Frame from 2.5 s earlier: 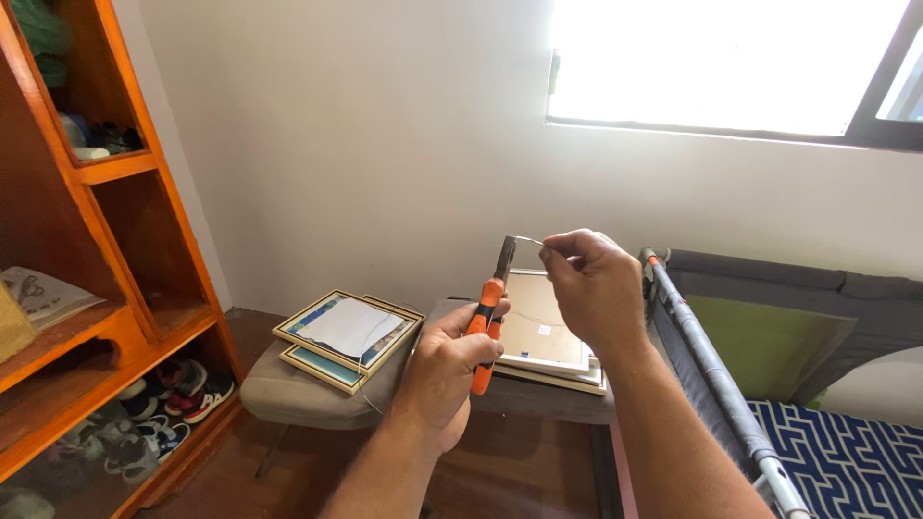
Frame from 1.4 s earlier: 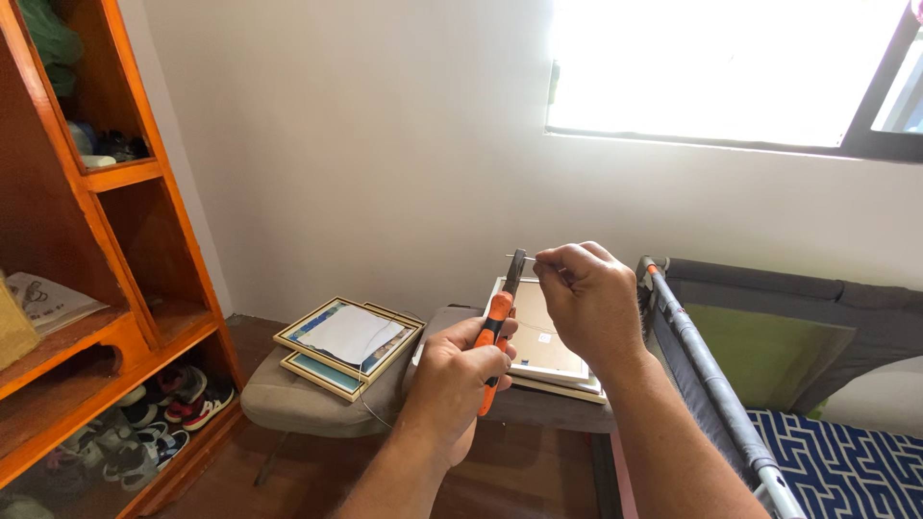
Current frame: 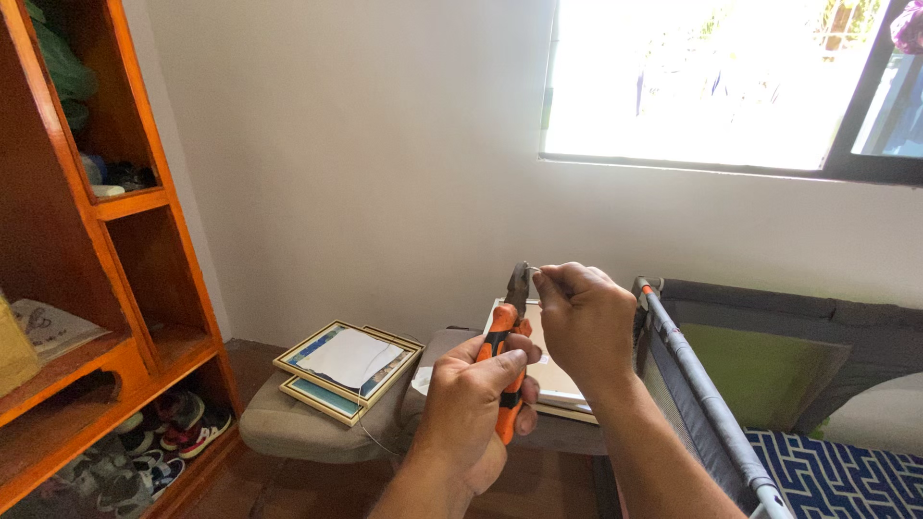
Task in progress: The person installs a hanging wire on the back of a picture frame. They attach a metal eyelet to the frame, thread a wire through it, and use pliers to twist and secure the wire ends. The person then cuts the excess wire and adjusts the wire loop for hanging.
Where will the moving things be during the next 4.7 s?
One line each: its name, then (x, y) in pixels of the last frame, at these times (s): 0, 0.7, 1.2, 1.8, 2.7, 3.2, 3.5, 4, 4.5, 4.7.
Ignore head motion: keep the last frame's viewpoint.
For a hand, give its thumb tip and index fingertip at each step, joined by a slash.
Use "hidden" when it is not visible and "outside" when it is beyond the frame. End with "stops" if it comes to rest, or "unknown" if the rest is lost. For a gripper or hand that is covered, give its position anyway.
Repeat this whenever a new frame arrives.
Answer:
orange and black pliers: (506, 333) (505, 342) (507, 347) (509, 348) (505, 347) (502, 337) (516, 354) (512, 346) (518, 340) (518, 339)
short piece of metal wire: (537, 270) (537, 275) (552, 267) (546, 271) (539, 277) (535, 278) (542, 278) (560, 258) (552, 260) (551, 261)
left hand: (520, 351)/(527, 343) (524, 367)/(529, 354) (522, 377)/(533, 362) (523, 374)/(536, 360) (517, 378)/(528, 375) (513, 375)/(501, 358) (518, 393)/(522, 385) (485, 364)/(517, 345) (483, 360)/(525, 318) (483, 358)/(524, 321)
right hand: (538, 270)/(541, 270) (542, 282)/(541, 284) (553, 269)/(547, 272) (548, 272)/(540, 273) (540, 276)/(534, 281) (536, 277)/(545, 292) (545, 275)/(544, 280) (568, 261)/(555, 268) (561, 261)/(546, 269) (561, 267)/(547, 269)

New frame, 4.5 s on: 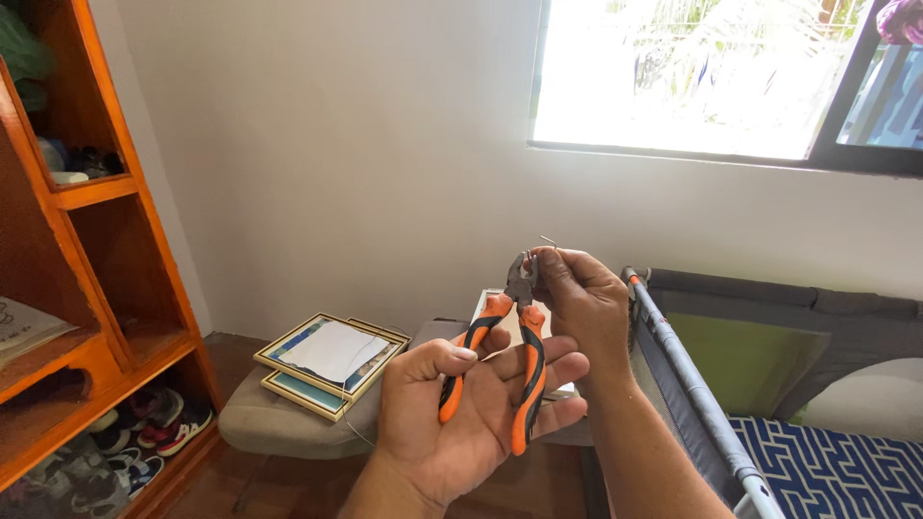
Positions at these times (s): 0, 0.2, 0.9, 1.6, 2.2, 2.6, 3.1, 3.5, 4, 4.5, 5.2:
short piece of metal wire: (539, 249) (539, 250) (536, 252) (528, 257) (527, 258) (532, 253) (535, 256) (536, 259) (541, 262) (546, 271) (541, 273)
left hand: (465, 360)/(511, 313) (465, 357)/(509, 316) (470, 362)/(522, 321) (460, 363)/(509, 323) (461, 362)/(497, 341) (463, 367)/(508, 327) (471, 365)/(488, 351) (468, 370)/(499, 346) (467, 368)/(502, 346) (486, 382)/(514, 353) (487, 369)/(517, 343)
right hand: (549, 250)/(533, 258) (549, 256)/(534, 258) (542, 262)/(526, 260) (539, 265)/(531, 257) (546, 261)/(533, 259) (549, 259)/(534, 258) (558, 257)/(536, 262) (560, 258)/(539, 265) (568, 262)/(536, 273) (567, 270)/(558, 277) (564, 277)/(537, 278)

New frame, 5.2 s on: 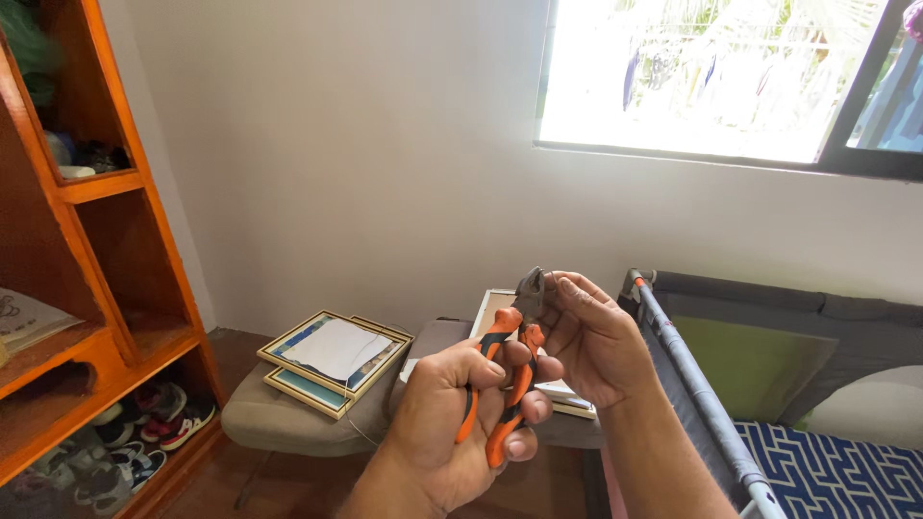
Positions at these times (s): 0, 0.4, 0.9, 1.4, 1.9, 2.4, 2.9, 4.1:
left hand: (494, 371)/(525, 345) (478, 375)/(534, 340) (473, 379)/(523, 342) (471, 379)/(516, 355) (478, 385)/(522, 358) (465, 387)/(530, 344) stops
right hand: (572, 279)/(544, 281) (570, 273)/(548, 280) (576, 274)/(556, 280) (577, 273)/(556, 278) (570, 281)/(553, 288) (581, 274)/(564, 278) (575, 281)/(547, 276) (579, 281)/(561, 281)

